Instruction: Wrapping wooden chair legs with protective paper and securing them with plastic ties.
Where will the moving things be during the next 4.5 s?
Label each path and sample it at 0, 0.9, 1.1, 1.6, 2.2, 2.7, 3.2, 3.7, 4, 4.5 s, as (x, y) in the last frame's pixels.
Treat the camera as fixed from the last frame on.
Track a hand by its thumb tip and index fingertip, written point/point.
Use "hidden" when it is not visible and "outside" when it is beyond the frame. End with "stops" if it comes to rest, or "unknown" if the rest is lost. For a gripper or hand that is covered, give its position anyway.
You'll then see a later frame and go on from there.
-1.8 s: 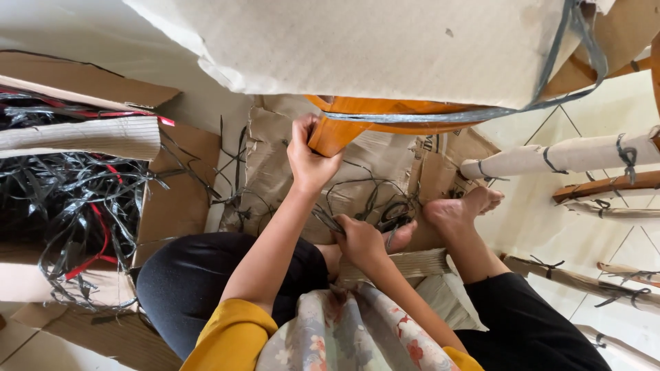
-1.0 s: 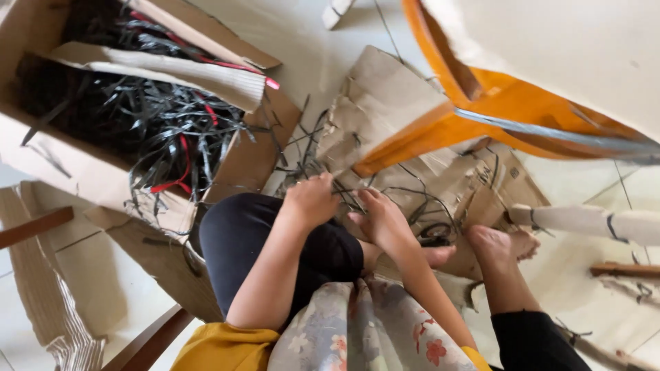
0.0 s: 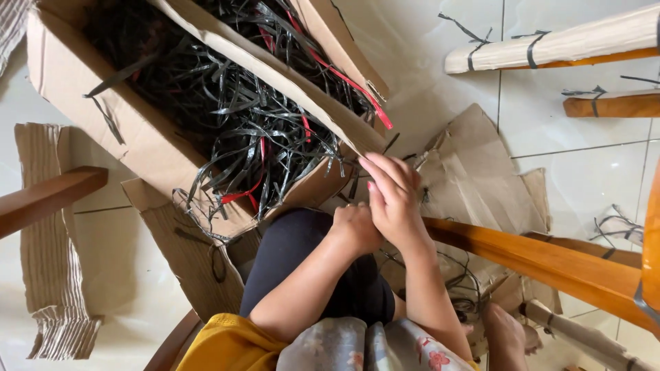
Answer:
corrugated cardboard strip: (273, 74) (469, 256) (499, 301) outside outside (558, 348) (530, 307) (529, 289) (538, 280) (539, 266)
left hand: (383, 226)/(373, 214) (518, 306)/(516, 292) outside/(552, 367) outside outside outside (417, 240)/(439, 215) (416, 272)/(394, 253) (473, 248)/(483, 240) (521, 280)/(533, 267)
right hand: (372, 182)/(360, 161) (453, 338)/(463, 334) outside outside outside outside (624, 370)/outside (620, 347)/(625, 347) (607, 324)/(630, 325) (606, 314)/(618, 333)

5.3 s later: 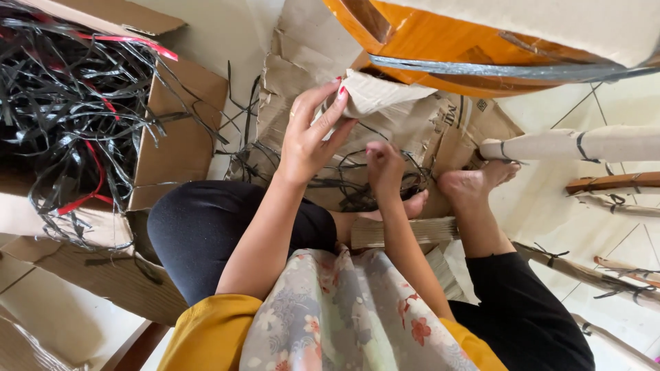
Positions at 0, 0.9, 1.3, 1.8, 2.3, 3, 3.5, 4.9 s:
corrugated cardboard strip: (371, 96) (376, 95) (349, 95) (349, 90) (358, 80) (350, 81) stops
black plastic tie: (382, 139) (387, 160) (390, 117) (330, 73) (348, 88) (348, 115) (366, 123) (330, 122)
left hand: (355, 115)/(349, 93) (350, 112)/(343, 89) (335, 96)/(341, 75) (337, 69)/(357, 26) (344, 82)/(336, 73) (350, 130)/(357, 128) (365, 123)/(376, 117) (359, 100)/(371, 95)
right hand: (371, 149)/(370, 146) (406, 104)/(403, 95) (373, 105)/(388, 77) (369, 97)/(379, 79) (358, 87)/(396, 61) (391, 100)/(408, 99) (384, 99)/(405, 105) (395, 129)/(365, 121)

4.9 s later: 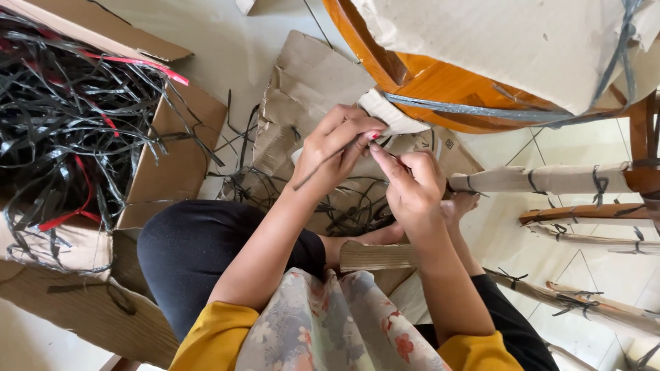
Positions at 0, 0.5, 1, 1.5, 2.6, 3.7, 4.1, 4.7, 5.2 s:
black plastic tie: (345, 147) (363, 138) (362, 138) (357, 140) (372, 143) (370, 153) (386, 152) (377, 143) (377, 142)
left hand: (374, 130)/(385, 127) (351, 128)/(342, 134) (349, 160)/(359, 171) (309, 111)/(310, 114) (379, 141)/(385, 136) (378, 149)/(383, 142) (360, 165)/(382, 131) (377, 146)/(370, 128) (366, 145)/(358, 153)
right hand: (399, 156)/(374, 148) (396, 148)/(383, 157) (392, 151)/(387, 151) (389, 175)/(386, 187) (395, 142)/(390, 154) (383, 136)/(384, 137) (397, 149)/(386, 146) (382, 149)/(379, 145) (385, 143)/(384, 145)

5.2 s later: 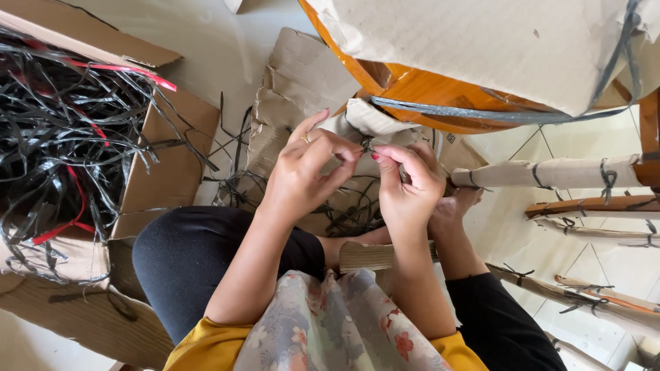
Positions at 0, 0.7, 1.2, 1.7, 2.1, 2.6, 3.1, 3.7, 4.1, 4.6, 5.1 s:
corrugated cardboard strip: (366, 120) (366, 120) (366, 120) (364, 128) (351, 129) (344, 130) stops
black plastic tie: hidden hidden (326, 189) (399, 173) (352, 162) (296, 129) (343, 170) (329, 167) (323, 164) (322, 159) (331, 167)
left hand: (356, 149)/(348, 158) (311, 149)/(300, 138) (303, 198)/(299, 187) (328, 164)/(316, 131) (313, 160)/(326, 122) (266, 117)/(281, 113) (335, 171)/(343, 162) (332, 174)/(336, 174) (321, 163)/(329, 159) (321, 178)/(324, 177) (321, 170)/(326, 171)
right hand: (378, 146)/(376, 148) (385, 161)/(395, 144) (344, 192)/(351, 195) (403, 175)/(403, 173) (361, 145)/(361, 144) (354, 146)/(352, 155) (344, 180)/(341, 184) (341, 169)/(338, 170) (333, 165)/(331, 167) (332, 171)/(328, 165) (344, 159)/(331, 173)

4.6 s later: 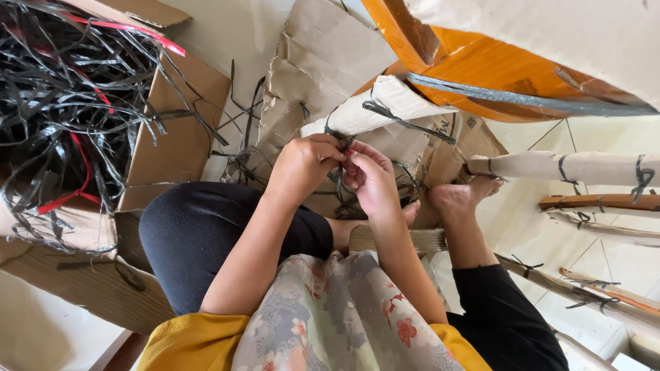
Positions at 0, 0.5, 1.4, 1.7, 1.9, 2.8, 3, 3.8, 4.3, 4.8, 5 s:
black plastic tie: (340, 139) (351, 148) (334, 134) (339, 131) (339, 133) (354, 138) (350, 142) (350, 139) (347, 139) (342, 141) (339, 133)
left hand: (338, 160)/(341, 159) (341, 152)/(346, 153) (299, 104)/(311, 118) (322, 122)/(326, 141) (327, 133)/(335, 143) (353, 136)/(351, 134) (351, 136)/(347, 134) (355, 143)/(348, 136) (354, 144)/(347, 134) (355, 143)/(349, 134) (347, 141)/(343, 135)
right hand: (350, 152)/(346, 146) (364, 141)/(348, 155) (358, 154)/(369, 160) (365, 140)/(370, 144) (366, 142)/(371, 143) (362, 158)/(370, 169) (340, 166)/(347, 172) (367, 154)/(362, 148) (353, 147)/(353, 141) (356, 145)/(357, 136) (349, 139)/(360, 135)

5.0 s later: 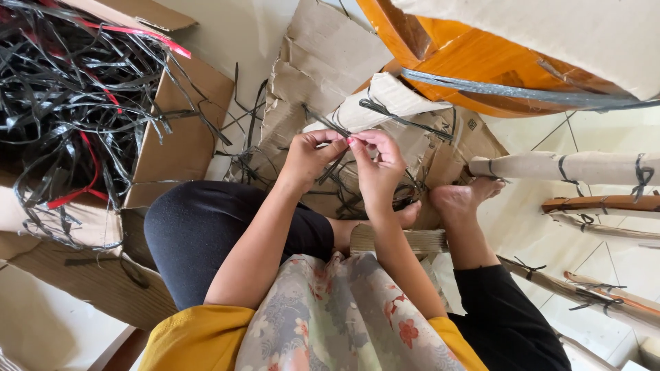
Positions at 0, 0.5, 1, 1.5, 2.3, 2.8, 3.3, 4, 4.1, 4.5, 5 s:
black plastic tie: (340, 132) (349, 132) (346, 131) (345, 139) (342, 145) (343, 144) (344, 143) (349, 136) (349, 135) (341, 139) (332, 144)
left hand: (348, 141)/(344, 135) (342, 143)/(343, 133) (347, 139)/(345, 134) (352, 140)/(351, 143) (345, 141)/(352, 146) (347, 140)/(350, 144) (351, 140)/(351, 140) (339, 140)/(340, 149) (333, 140)/(337, 146) (329, 149)/(332, 150) (299, 163)/(305, 160)
right hand: (350, 137)/(360, 133) (354, 138)/(366, 132) (357, 141)/(375, 131) (361, 148)/(376, 132) (357, 142)/(372, 130) (362, 144)/(370, 134) (359, 149)/(363, 139) (369, 135)/(368, 135) (369, 131)/(370, 134) (371, 130)/(374, 128) (331, 179)/(339, 171)

